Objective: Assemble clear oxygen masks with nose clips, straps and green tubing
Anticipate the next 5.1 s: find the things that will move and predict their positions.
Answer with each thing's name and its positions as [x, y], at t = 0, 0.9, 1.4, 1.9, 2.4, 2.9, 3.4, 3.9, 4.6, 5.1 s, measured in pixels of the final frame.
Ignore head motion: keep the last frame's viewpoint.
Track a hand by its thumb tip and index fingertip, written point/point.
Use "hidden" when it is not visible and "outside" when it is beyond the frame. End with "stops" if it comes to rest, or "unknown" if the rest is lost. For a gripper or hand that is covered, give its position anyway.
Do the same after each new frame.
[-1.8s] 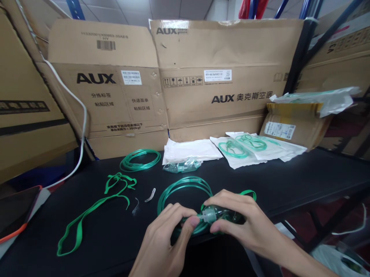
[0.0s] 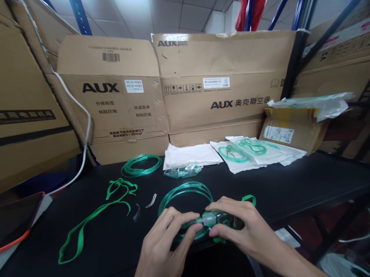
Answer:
left hand: [193, 224]/[198, 220] [191, 223]/[199, 224] [190, 226]/[199, 227] [191, 226]/[199, 225] [194, 224]/[199, 222] [193, 224]/[199, 228] [194, 226]/[198, 231] [192, 224]/[197, 229] [191, 225]/[200, 220] [192, 224]/[197, 224]
right hand: [207, 230]/[203, 221] [207, 235]/[209, 226] [207, 236]/[208, 227] [206, 235]/[207, 221] [207, 235]/[211, 220] [211, 232]/[206, 214] [210, 237]/[205, 216] [206, 235]/[206, 216] [207, 229]/[208, 215] [206, 230]/[208, 219]

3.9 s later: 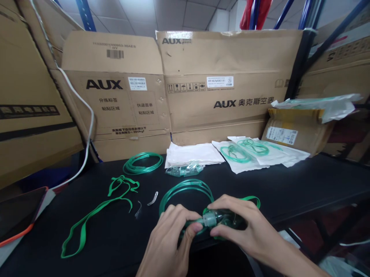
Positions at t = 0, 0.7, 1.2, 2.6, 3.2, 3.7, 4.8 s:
clear oxygen mask with green strap: [223, 219] [224, 217] [224, 218] [225, 219] [219, 217] [217, 218] [216, 215]
left hand: [194, 222]/[199, 227] [194, 223]/[202, 219] [194, 222]/[200, 222] [196, 226]/[203, 225] [195, 223]/[202, 225] stops
right hand: [208, 234]/[208, 215] [210, 228]/[210, 214] [208, 228]/[211, 218] [211, 235]/[210, 216] [215, 225]/[208, 209] [215, 226]/[207, 212] [210, 227]/[206, 209]

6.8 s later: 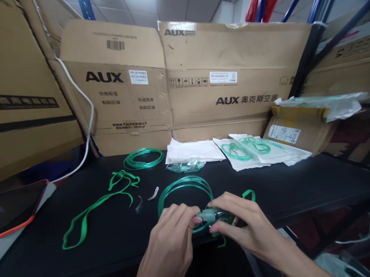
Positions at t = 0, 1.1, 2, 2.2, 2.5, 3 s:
clear oxygen mask with green strap: [221, 216] [229, 193] [231, 193] [230, 195] [234, 200] [234, 200]
coil of green tubing: [186, 202] [194, 211] stops
left hand: [189, 217]/[202, 218] [207, 188]/[220, 180] [185, 149]/[187, 151] [192, 155]/[188, 163] [201, 162]/[195, 167] [206, 176]/[204, 172]
right hand: [210, 230]/[208, 213] [244, 208]/[223, 203] [238, 203]/[221, 198] [238, 205]/[222, 198] [229, 192]/[219, 176] [208, 159]/[212, 166]

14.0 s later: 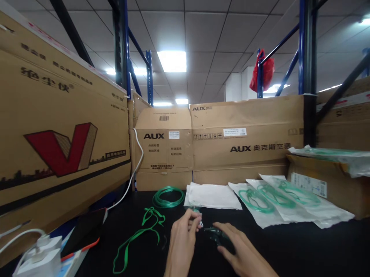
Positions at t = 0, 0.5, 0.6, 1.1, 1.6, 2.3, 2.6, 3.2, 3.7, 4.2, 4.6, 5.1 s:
clear oxygen mask: [219, 236] [219, 247] [220, 247] [223, 253] [227, 252] [218, 244] [213, 240] [209, 239] [212, 244] [210, 240] [216, 244] [217, 246]
silver metal nose clip: [200, 225] [209, 238] [210, 239] [210, 248] [216, 245] [209, 233] [203, 227] [207, 244] [209, 252] [205, 240] [209, 246] [210, 249]
left hand: [197, 214]/[200, 220] [210, 240]/[210, 242] [210, 244]/[213, 240] [210, 252]/[216, 232] [215, 249]/[219, 229] [208, 240]/[210, 226] [203, 236]/[202, 236] [208, 245]/[208, 243] [212, 252]/[210, 261] [208, 246]/[206, 251] [210, 250]/[211, 241] [211, 251]/[212, 240]
right hand: [220, 245]/[213, 226] [218, 250]/[213, 235] [220, 248]/[213, 235] [221, 244]/[211, 238] [222, 246]/[213, 243] [216, 255]/[212, 240] [209, 257]/[206, 217] [210, 240]/[214, 236] [214, 238]/[216, 246] [207, 251]/[204, 227] [214, 252]/[217, 241] [214, 255]/[216, 244]

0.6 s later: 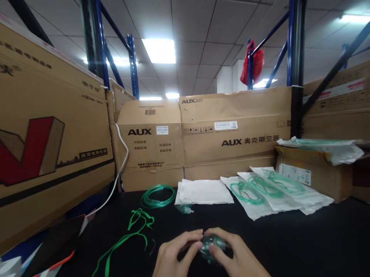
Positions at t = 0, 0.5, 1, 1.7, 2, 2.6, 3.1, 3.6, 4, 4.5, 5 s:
clear oxygen mask: [212, 246] [215, 254] [219, 253] [209, 245] [204, 240] [199, 240] [203, 246] [201, 242] [207, 246] [208, 247] [210, 249]
silver metal nose clip: [202, 238] [201, 248] [208, 245] [200, 232] [195, 226] [198, 244] [201, 253] [197, 241] [200, 247] [201, 249] [203, 251]
left hand: [202, 245]/[205, 239] [202, 253]/[207, 231] [207, 250]/[210, 228] [199, 241]/[202, 225] [194, 237]/[192, 236] [199, 246]/[199, 244] [204, 254]/[201, 264] [198, 248]/[197, 253] [201, 252]/[202, 242] [202, 254]/[204, 240] [202, 256]/[203, 242]
right hand: [212, 247]/[205, 233] [212, 244]/[202, 238] [213, 247]/[205, 243] [207, 257]/[203, 240] [200, 260]/[197, 217] [201, 243]/[205, 237] [205, 239]/[207, 247] [197, 254]/[194, 228] [205, 256]/[208, 242] [205, 260]/[207, 245] [204, 255]/[207, 251]

